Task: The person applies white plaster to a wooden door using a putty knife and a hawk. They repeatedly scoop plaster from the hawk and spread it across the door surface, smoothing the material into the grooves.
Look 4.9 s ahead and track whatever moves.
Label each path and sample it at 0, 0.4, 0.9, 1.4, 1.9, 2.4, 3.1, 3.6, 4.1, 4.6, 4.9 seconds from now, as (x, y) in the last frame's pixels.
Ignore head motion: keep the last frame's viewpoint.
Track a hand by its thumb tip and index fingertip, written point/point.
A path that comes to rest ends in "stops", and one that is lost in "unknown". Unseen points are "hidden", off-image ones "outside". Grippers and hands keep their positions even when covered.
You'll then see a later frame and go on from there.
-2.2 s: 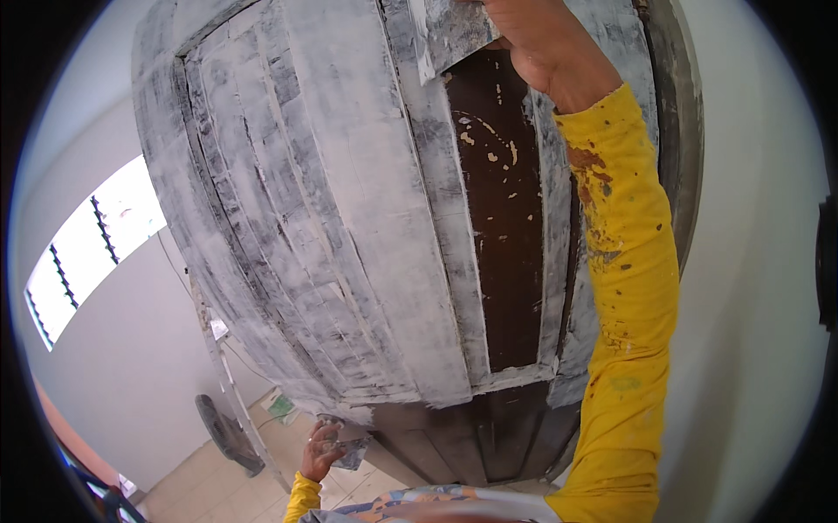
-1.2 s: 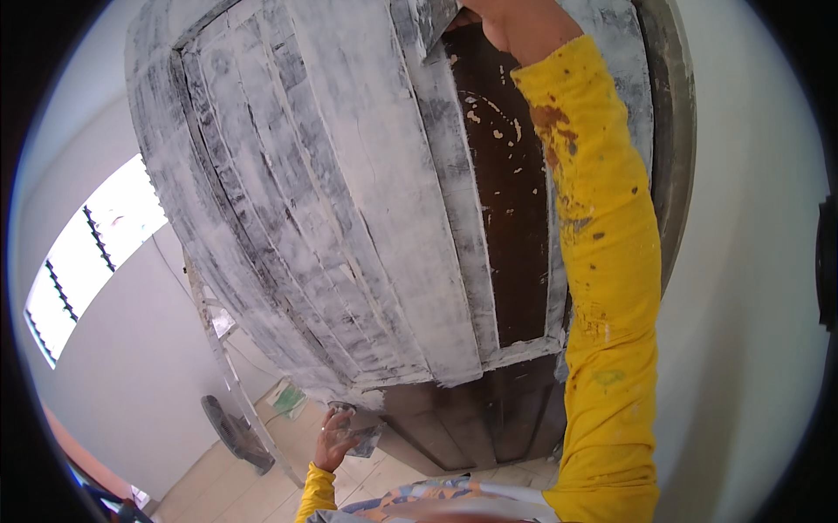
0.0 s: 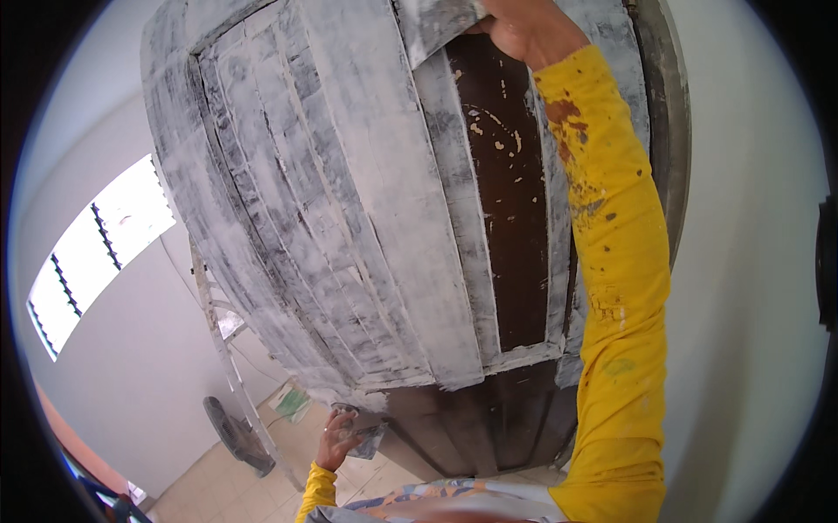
metal putty knife with dark back: (436, 25) (434, 10) (435, 20) (449, 7) (444, 14) (305, 326) (317, 347) (426, 202) (449, 17) (424, 5) (436, 21)
plaster-smeared metal putty knife: (367, 441) (369, 438) (366, 437) (369, 436) (369, 437) (326, 397) (251, 365) (323, 433) (358, 436) (356, 433) (350, 443)
left hand: (363, 442)/(363, 437) (364, 440)/(363, 428) (362, 439)/(362, 428) (363, 441)/(361, 428) (364, 438)/(364, 428) (287, 398)/(303, 376) (236, 370)/(244, 351) (300, 438)/(303, 421) (340, 435)/(348, 438) (345, 442)/(346, 434) (336, 450)/(339, 444)
right hand: outside outside outside outside outside (358, 349)/(310, 333) (344, 375)/(315, 373) (450, 213)/(420, 185) outside outside outside

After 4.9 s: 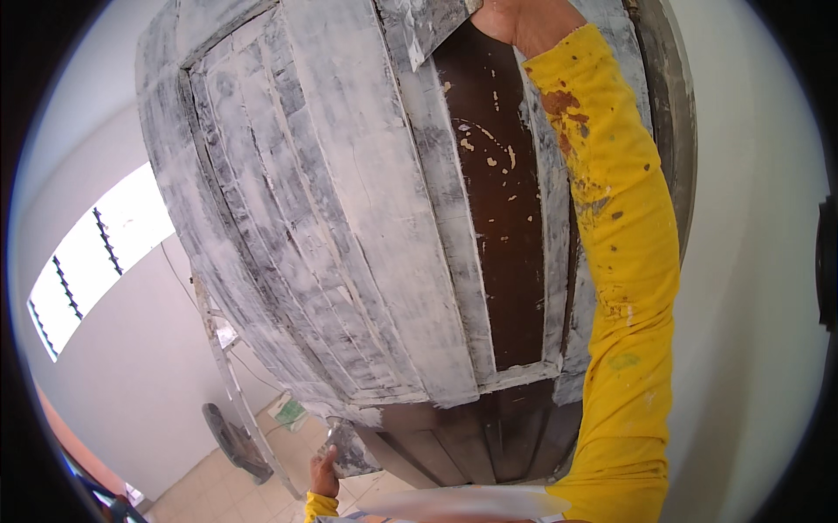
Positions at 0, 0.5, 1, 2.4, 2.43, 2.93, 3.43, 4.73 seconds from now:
metal putty knife with dark back: (433, 25) (420, 20) (455, 26) (458, 50) (445, 56) (495, 13) (564, 130) (544, 447)
plaster-smeared metal putty knife: (351, 448) (355, 444) (353, 446) (357, 447) (355, 452) (364, 437) (356, 444) (357, 438)
left hand: (337, 454)/(340, 449) (338, 447)/(342, 444) (339, 446)/(343, 442) (342, 459)/(341, 439) (340, 464)/(339, 443) (340, 444)/(347, 443) (339, 449)/(340, 437) (336, 430)/(348, 423)
right hand: outside outside outside outside outside/(440, 2) outside (613, 145)/(597, 82) (563, 450)/(568, 430)

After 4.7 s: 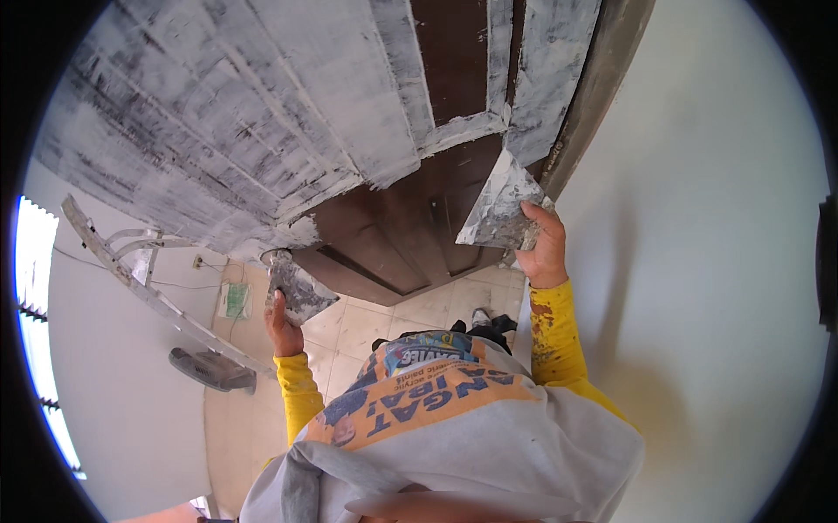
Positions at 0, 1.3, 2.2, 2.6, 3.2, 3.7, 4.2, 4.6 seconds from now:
metal putty knife with dark back: (504, 209) (516, 159) (489, 199) (469, 205) (488, 266) (484, 260) (559, 120) (545, 53)
plaster-smeared metal putty knife: (299, 290) (294, 308) (342, 265) (419, 219) (359, 198) (420, 247) (315, 281) (312, 273)
left hand: (275, 294)/(282, 279) (270, 313)/(276, 301) (308, 260)/(325, 243) (391, 204)/(417, 198) (338, 221)/(350, 190) (390, 271)/(410, 250) (309, 291)/(311, 277) (305, 285)/(307, 274)
right hand: (527, 207)/(523, 186) (533, 172)/(526, 147) (502, 205)/(495, 193) (486, 241)/(463, 216) (517, 265)/(504, 236) (515, 268)/(500, 239) (567, 158)/(552, 133) (558, 97)/(538, 77)

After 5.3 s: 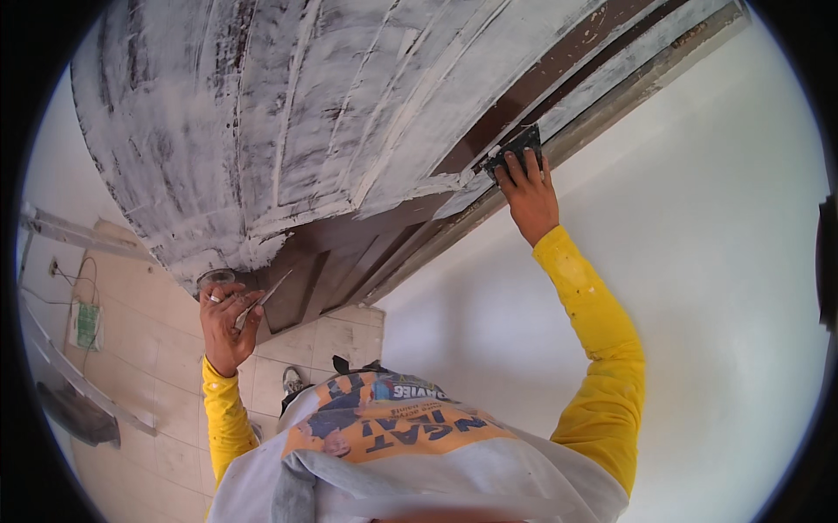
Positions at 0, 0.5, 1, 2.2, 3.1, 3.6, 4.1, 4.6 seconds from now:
metal putty knife with dark back: (512, 153) (508, 144) (508, 160) (498, 159) (498, 158) (527, 153) (523, 133) (538, 132)
right hand: (513, 187)/(503, 168) (504, 178)/(502, 160) (505, 193)/(494, 173) (489, 194)/(484, 174) (489, 193)/(485, 173) (519, 190)/(511, 167) (513, 171)/(510, 151) (530, 167)/(522, 146)

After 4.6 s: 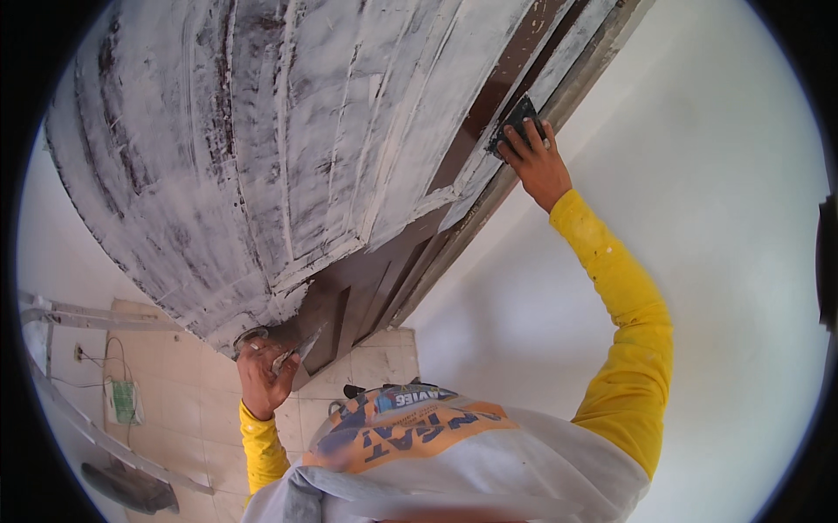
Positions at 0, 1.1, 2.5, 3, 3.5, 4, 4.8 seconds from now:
metal putty knife with dark back: (516, 127) (532, 121) (513, 117) (507, 131) (502, 149) (502, 162) (506, 177)
right hand: (516, 162)/(504, 145) (534, 154)/(519, 137) (514, 154)/(504, 138) (505, 166)/(494, 148) (502, 183)/(490, 164) (498, 195)/(488, 176) (502, 208)/(491, 188)

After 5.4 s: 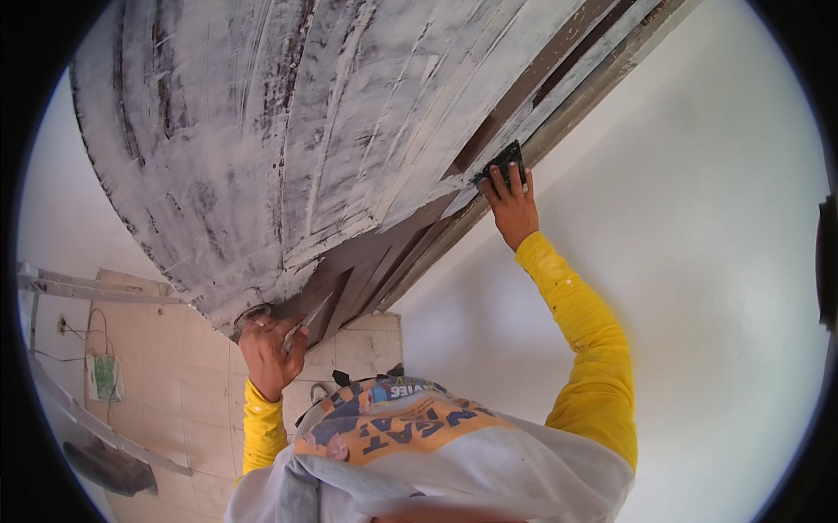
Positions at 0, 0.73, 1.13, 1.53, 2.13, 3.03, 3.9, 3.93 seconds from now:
metal putty knife with dark back: (501, 166) (498, 169) (521, 145) (504, 143) (554, 103) (568, 98) (523, 194) (509, 215)
right hand: (495, 199)/(488, 181) (492, 200)/(484, 181) (521, 178)/(508, 158) (498, 177)/(494, 161) (560, 136)/(539, 115) (572, 130)/(553, 108) (530, 217)/(520, 190) (516, 235)/(507, 212)

